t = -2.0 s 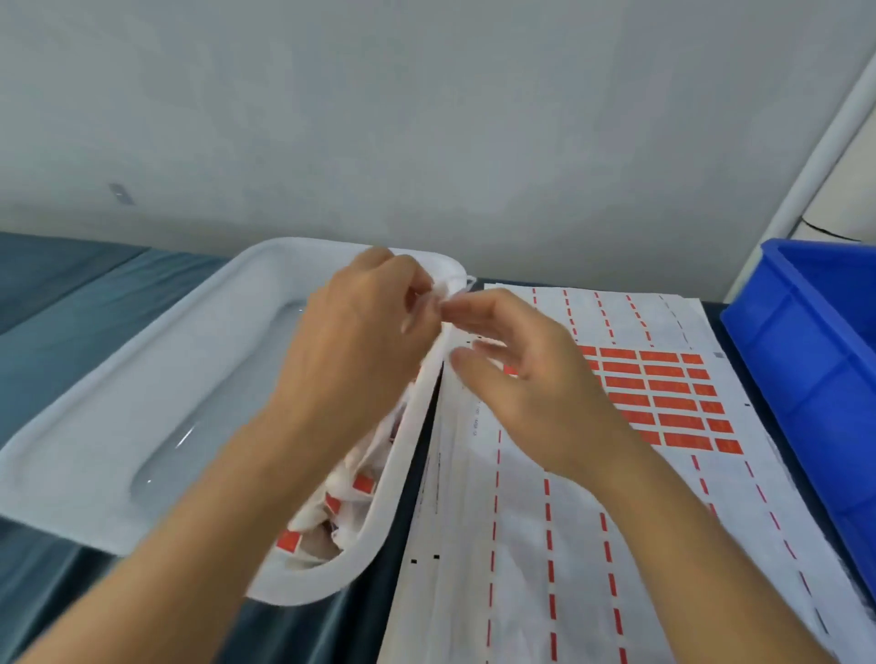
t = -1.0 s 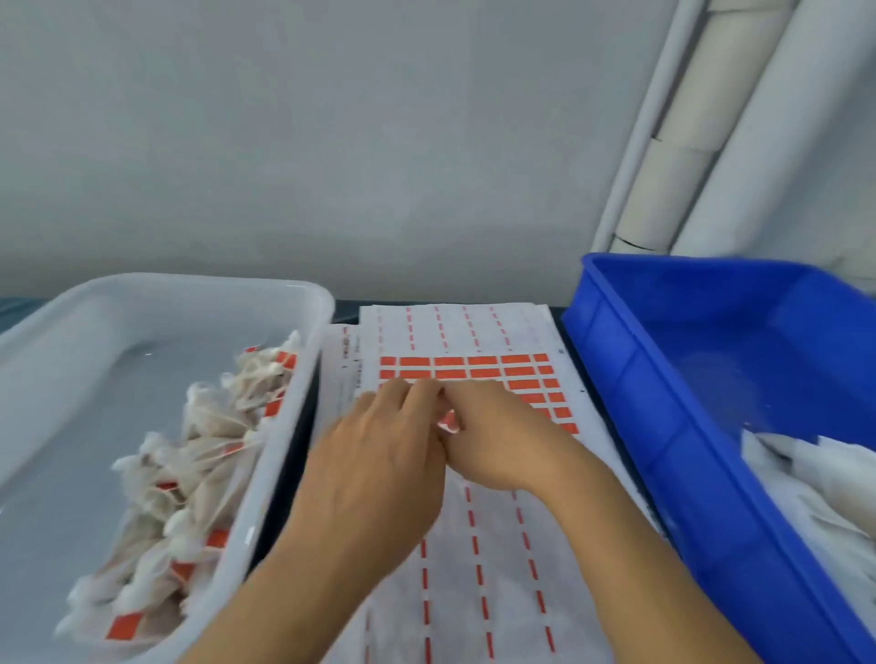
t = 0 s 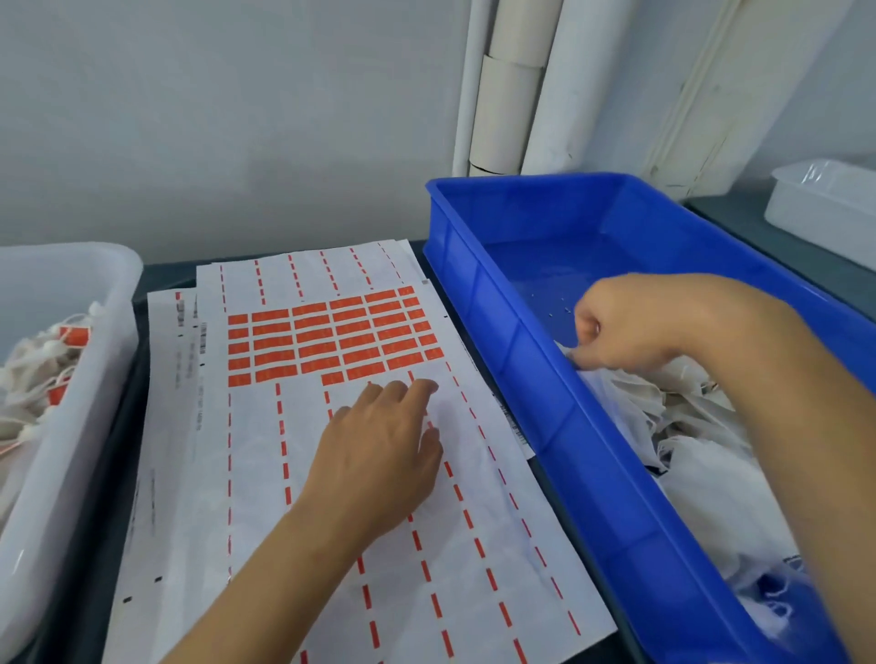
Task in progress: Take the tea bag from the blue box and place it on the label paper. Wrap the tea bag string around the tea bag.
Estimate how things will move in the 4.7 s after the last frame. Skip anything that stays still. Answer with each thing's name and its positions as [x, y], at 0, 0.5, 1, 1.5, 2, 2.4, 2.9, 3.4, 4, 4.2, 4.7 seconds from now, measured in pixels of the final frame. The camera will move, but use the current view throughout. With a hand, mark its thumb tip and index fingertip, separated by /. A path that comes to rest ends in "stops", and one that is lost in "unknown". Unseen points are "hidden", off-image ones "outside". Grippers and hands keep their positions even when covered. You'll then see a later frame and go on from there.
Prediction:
white tea bag with string: hidden [630, 398] [549, 306] [311, 414] [297, 396] [300, 391] [303, 387] [293, 379] [276, 395] [268, 366] [288, 398]
left hand: [448, 417]/[437, 362] [448, 420]/[437, 366] [454, 377]/[427, 310] [319, 385]/[324, 408] [276, 368]/[289, 369] [257, 366]/[273, 369] [251, 367]/[269, 372] [237, 362]/[252, 367] [286, 384]/[296, 348] [257, 366]/[245, 328] [291, 392]/[282, 414]
right hand: [570, 368]/[606, 366] [622, 368]/[606, 363] [530, 241]/[520, 274] [280, 374]/[279, 349] [320, 358]/[325, 367] [317, 361]/[322, 358] [330, 378]/[333, 377] [333, 383]/[328, 380] [286, 339]/[286, 348] [268, 358]/[269, 362] [309, 360]/[304, 360]

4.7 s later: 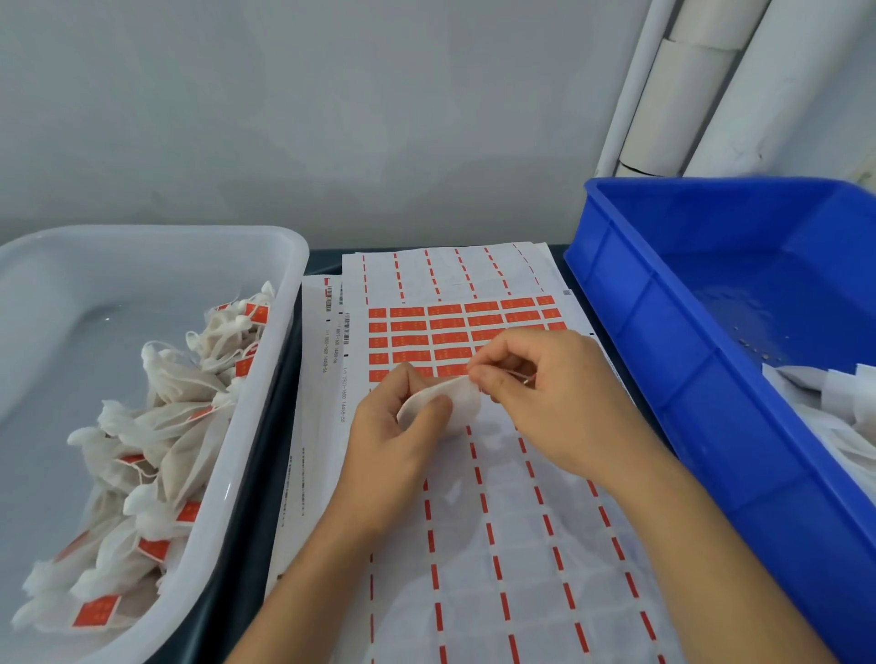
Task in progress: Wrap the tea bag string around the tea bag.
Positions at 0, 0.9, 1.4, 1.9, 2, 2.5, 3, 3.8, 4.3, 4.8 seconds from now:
white tea bag with string: [445, 404] [471, 406] [449, 418] [451, 415] [446, 413] [429, 400] [441, 409] [447, 409] [430, 400] [440, 401]
left hand: [448, 398]/[437, 420] [467, 391]/[481, 434] [448, 390]/[469, 418] [449, 390]/[477, 412] [444, 387]/[472, 412] [425, 370]/[456, 384] [470, 394]/[484, 409] [464, 397]/[466, 400] [443, 384]/[452, 388] [462, 388]/[475, 409]
right hand: [469, 366]/[465, 366] [544, 314]/[547, 320] [455, 371]/[439, 342] [468, 373]/[449, 352] [471, 369]/[457, 352] [462, 375]/[464, 379] [443, 374]/[452, 373] [462, 370]/[460, 372] [458, 392]/[452, 394] [475, 384]/[473, 367]

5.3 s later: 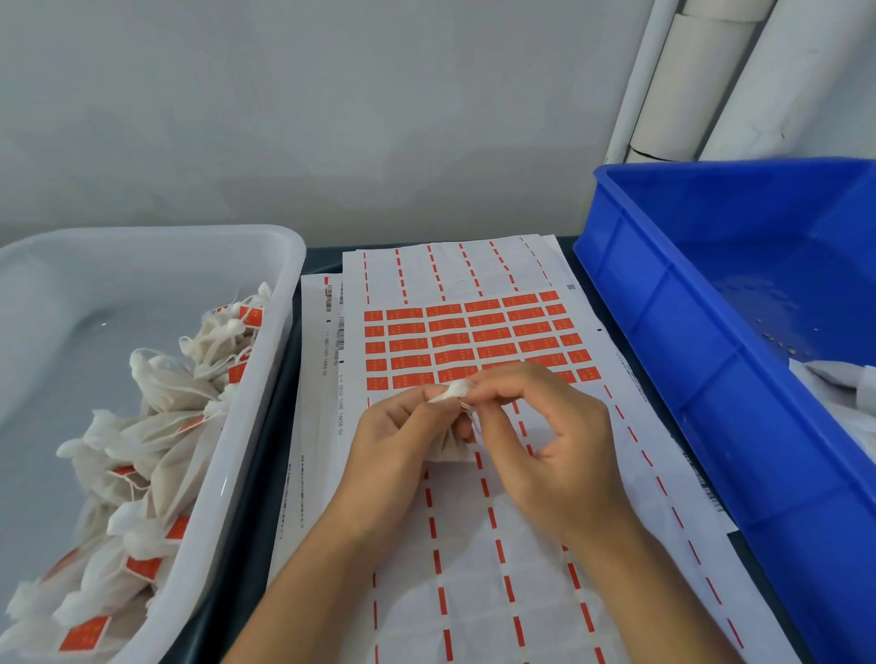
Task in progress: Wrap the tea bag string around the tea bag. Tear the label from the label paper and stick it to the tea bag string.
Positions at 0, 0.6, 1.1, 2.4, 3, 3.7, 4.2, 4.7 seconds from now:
white tea bag with string: [450, 424] [449, 422] [440, 420] [446, 442] [453, 438] [444, 443] [432, 437] [427, 433]
left hand: [457, 397]/[479, 422] [454, 392]/[478, 417] [472, 401]/[469, 394] [474, 408]/[483, 423] [483, 405]/[498, 416] [492, 411]/[510, 428] [409, 379]/[420, 383] [412, 375]/[417, 380]
right hand: [475, 410]/[469, 389] [466, 413]/[470, 390] [489, 401]/[482, 404] [540, 379]/[525, 352] [486, 389]/[468, 388] [517, 372]/[495, 384] [455, 392]/[486, 370] [428, 385]/[485, 365]

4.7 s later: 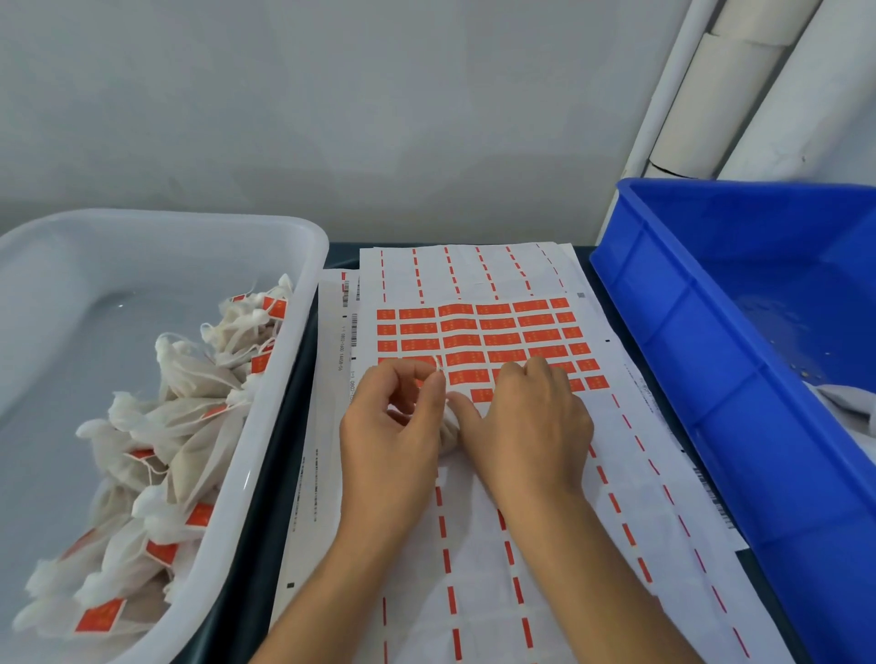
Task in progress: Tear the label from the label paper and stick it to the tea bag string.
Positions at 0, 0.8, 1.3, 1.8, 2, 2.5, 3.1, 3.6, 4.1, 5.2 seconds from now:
red sticker label: hidden hidden hidden hidden hidden [500, 393] [527, 373] [532, 359] [509, 347] [528, 343]
left hand: [433, 375]/[439, 380] [433, 372]/[442, 375] [435, 373]/[442, 377] [435, 372]/[442, 376] [433, 373]/[443, 377] [434, 372]/[442, 378] [435, 374]/[439, 376] [455, 385]/[457, 385] [494, 412]/[498, 408] [476, 402]/[485, 403]
right hand: [445, 386]/[502, 369] [461, 375]/[488, 380] [464, 374]/[489, 375] [470, 374]/[490, 366] [472, 372]/[489, 362] [462, 383]/[492, 376] [537, 348]/[537, 360] [546, 361]/[537, 350] [508, 392]/[506, 364] [525, 389]/[525, 356]

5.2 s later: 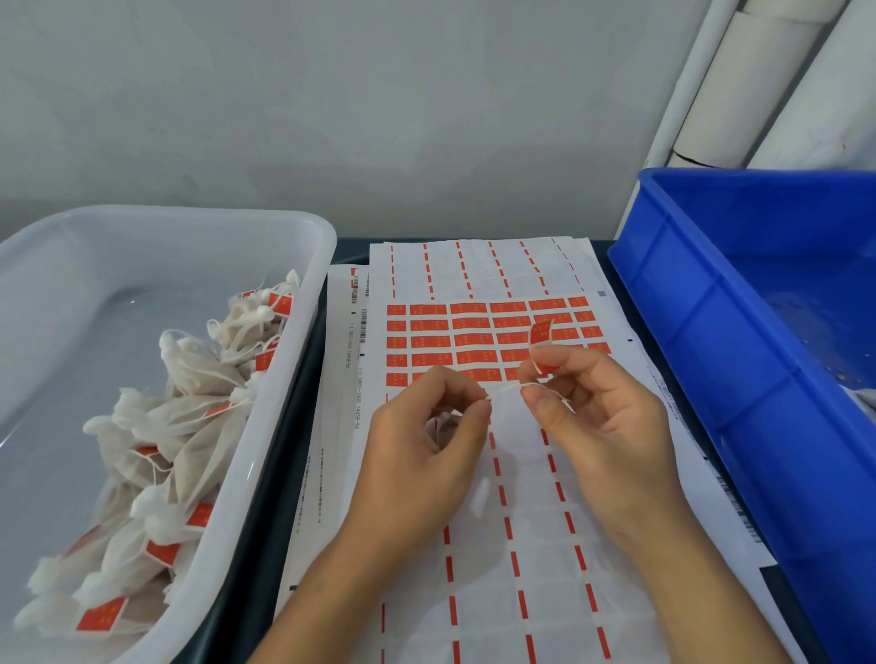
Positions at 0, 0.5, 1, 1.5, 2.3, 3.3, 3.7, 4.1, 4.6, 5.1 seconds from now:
white tea bag with string: [443, 430] [444, 431] [447, 432] [448, 432] [462, 455] [461, 464] [463, 468] [463, 468] [469, 464] [462, 457]
red sticker label: [541, 342] [552, 340] [561, 339] [573, 339] [576, 340] [507, 398] [510, 395] [507, 394] [504, 385] [482, 387]
left hand: [486, 404]/[494, 405] [488, 403]/[495, 406] [491, 407]/[501, 409] [490, 406]/[500, 409] [478, 391]/[491, 404] [479, 396]/[496, 406] [482, 401]/[501, 406] [483, 398]/[503, 401] [488, 393]/[505, 404] [463, 385]/[481, 399]
right hand: [537, 391]/[537, 356] [549, 385]/[547, 355] [549, 380]/[556, 352] [562, 374]/[567, 350] [599, 351]/[583, 347] [516, 400]/[500, 384] [515, 394]/[506, 384] [512, 391]/[508, 386] [508, 391]/[504, 383] [501, 401]/[488, 386]

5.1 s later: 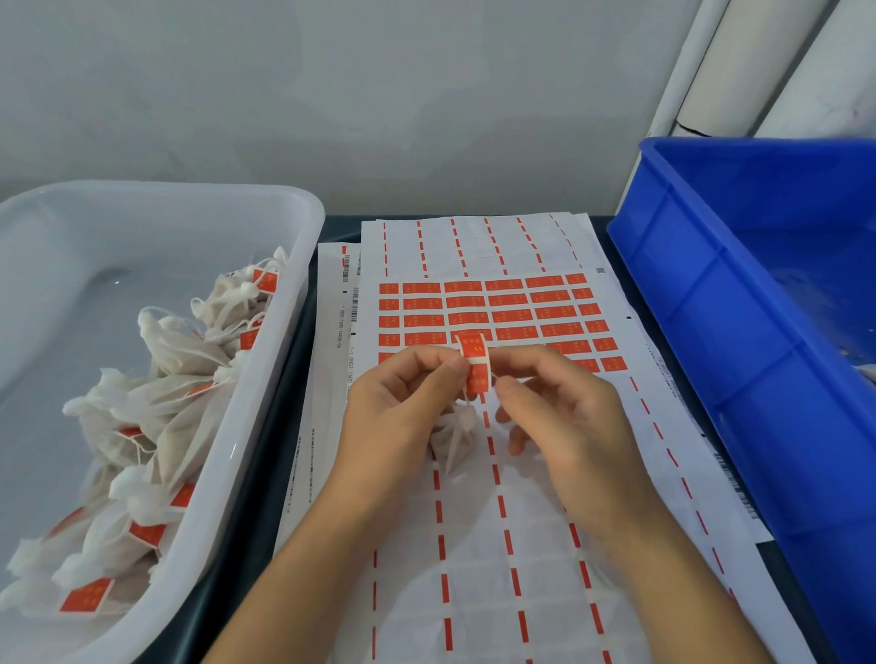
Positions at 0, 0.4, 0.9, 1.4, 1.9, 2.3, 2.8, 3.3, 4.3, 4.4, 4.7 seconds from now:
white tea bag with string: [454, 435] [459, 434] [461, 437] [465, 440] [468, 437] [449, 409] stops
red sticker label: [475, 364] [480, 373] [479, 371] [495, 375] [502, 386] [500, 381] [500, 382] [502, 391] [500, 391] [500, 392] [508, 395]
left hand: [456, 362]/[474, 377] [463, 364]/[478, 376] [463, 364]/[480, 376] [478, 368]/[493, 378] [483, 369]/[489, 386] [497, 378]/[502, 395] [502, 383]/[496, 393] [498, 395]/[495, 391] [503, 389]/[503, 368] [504, 389]/[504, 373] [506, 388]/[510, 381]
right hand: [494, 378]/[481, 363] [508, 370]/[498, 373] [504, 368]/[498, 372] [504, 376]/[503, 377] [517, 386]/[508, 381] [518, 384]/[506, 375] [510, 385]/[506, 385] [510, 389]/[505, 392] [530, 373]/[524, 371] [530, 371]/[524, 365] [529, 370]/[518, 365]

